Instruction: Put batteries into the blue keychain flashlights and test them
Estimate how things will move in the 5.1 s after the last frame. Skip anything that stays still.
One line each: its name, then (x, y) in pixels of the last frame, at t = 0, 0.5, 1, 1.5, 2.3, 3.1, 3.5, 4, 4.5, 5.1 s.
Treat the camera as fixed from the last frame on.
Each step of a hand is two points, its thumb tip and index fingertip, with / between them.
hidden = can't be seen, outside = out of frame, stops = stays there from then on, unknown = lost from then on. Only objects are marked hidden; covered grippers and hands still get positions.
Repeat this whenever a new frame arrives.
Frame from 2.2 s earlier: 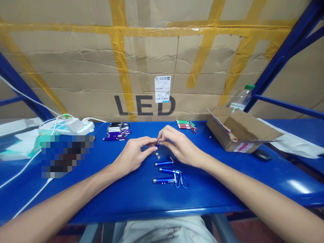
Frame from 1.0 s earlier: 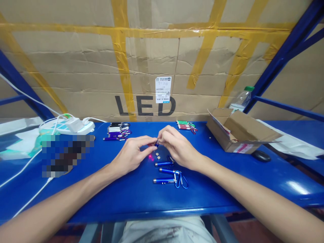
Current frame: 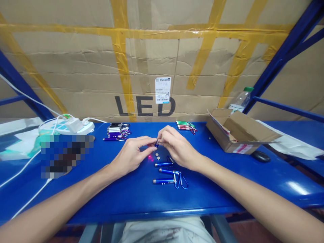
left hand: (157, 147)/(162, 143) (157, 147)/(161, 144) (157, 148)/(161, 145) (157, 147)/(160, 142) (155, 145)/(156, 138) (154, 144)/(154, 136) (156, 146)/(157, 140) (157, 147)/(159, 142) stops
right hand: (164, 140)/(163, 147) (163, 140)/(163, 148) (163, 140)/(164, 148) (160, 141)/(163, 144) (163, 144)/(162, 145) (158, 155)/(156, 157) (162, 137)/(158, 140) (160, 141)/(157, 143) (162, 139)/(160, 146) (162, 139)/(161, 145)

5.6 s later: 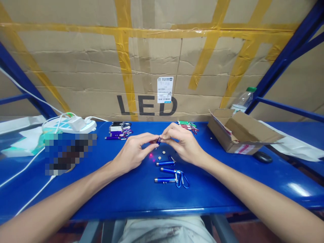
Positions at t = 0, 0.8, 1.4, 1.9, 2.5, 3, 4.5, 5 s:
silver button battery: (159, 158) (159, 158) (159, 158) (159, 158) (159, 158) (159, 158) (160, 145) (161, 140)
right hand: (164, 138)/(164, 144) (164, 139)/(165, 146) (165, 139)/(165, 145) (164, 139)/(165, 146) (164, 139)/(164, 146) (164, 139)/(165, 144) (161, 146)/(161, 149) (161, 141)/(162, 140)

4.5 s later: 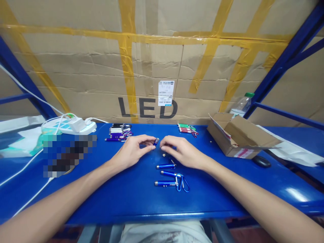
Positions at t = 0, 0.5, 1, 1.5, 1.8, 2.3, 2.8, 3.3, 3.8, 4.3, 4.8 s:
blue flashlight body: (155, 142) (157, 144) (159, 143) (160, 144) (160, 144) (160, 144) (161, 142) (227, 117) (236, 139) hidden hidden
left hand: (156, 147)/(157, 141) (157, 149)/(161, 144) (160, 148)/(163, 143) (160, 148)/(166, 143) (160, 148)/(167, 143) (160, 147)/(166, 143) (162, 147)/(164, 139) (156, 143)/(158, 136) (156, 145)/(159, 139) (154, 145)/(155, 142) (152, 145)/(153, 141)
right hand: (162, 148)/(161, 151) (162, 144)/(163, 142) (164, 142)/(164, 146) (168, 141)/(165, 148) (169, 141)/(165, 148) (163, 141)/(166, 143) (163, 140)/(167, 144) (231, 110)/(236, 112) (241, 131)/(242, 132) (188, 147)/(188, 147) (171, 151)/(174, 152)

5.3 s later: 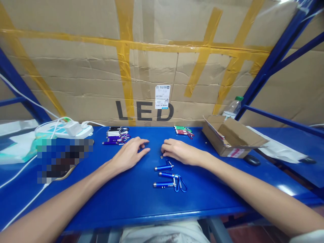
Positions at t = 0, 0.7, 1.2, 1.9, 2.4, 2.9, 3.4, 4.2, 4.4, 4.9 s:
blue end cap with carabiner: (174, 151) (174, 151) (174, 151) (176, 152) (240, 119) hidden hidden hidden hidden hidden
tiny silver part: (206, 143) (206, 143) (206, 143) (206, 143) (206, 143) (205, 141) (200, 144) (188, 152) (187, 153) (190, 160)
right hand: (163, 155)/(163, 156) (190, 134)/(187, 136) (237, 129)/(233, 129) (177, 152)/(177, 156) (235, 121)/(237, 124) (211, 146)/(203, 141) (205, 148)/(201, 148) (191, 155)/(187, 154) (190, 155)/(186, 154) (197, 168)/(189, 169)

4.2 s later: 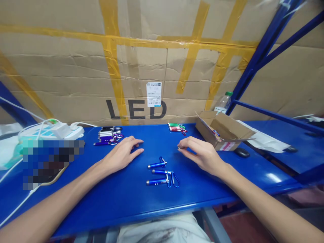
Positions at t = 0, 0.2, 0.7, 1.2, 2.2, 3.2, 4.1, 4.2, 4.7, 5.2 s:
blue keychain flashlight: (156, 165) (156, 165) (156, 165) (156, 165) (151, 160) (148, 154) stops
blue keychain flashlight: (160, 172) (160, 172) (160, 172) (160, 172) (163, 167) (163, 140) (164, 141) (164, 141) (162, 145) (163, 142)
blue keychain flashlight: (156, 182) (156, 182) (156, 182) (156, 182) (153, 166) (152, 161) stops
tiny silver part: (179, 148) (179, 149) (181, 156) (191, 144) hidden hidden hidden hidden hidden hidden
left hand: (144, 148)/(144, 142) (144, 148)/(144, 142) (144, 148)/(143, 143) (144, 148)/(144, 143) (154, 170)/(157, 160) (138, 128)/(145, 134) (119, 121)/(142, 126) stops
right hand: (182, 151)/(179, 150) (182, 151)/(178, 151) (189, 164)/(180, 165) (198, 148)/(191, 145) (172, 176)/(175, 168) (163, 143)/(160, 145) (164, 144)/(160, 142) (163, 146)/(159, 144) (161, 148)/(158, 146) (162, 147)/(157, 143)

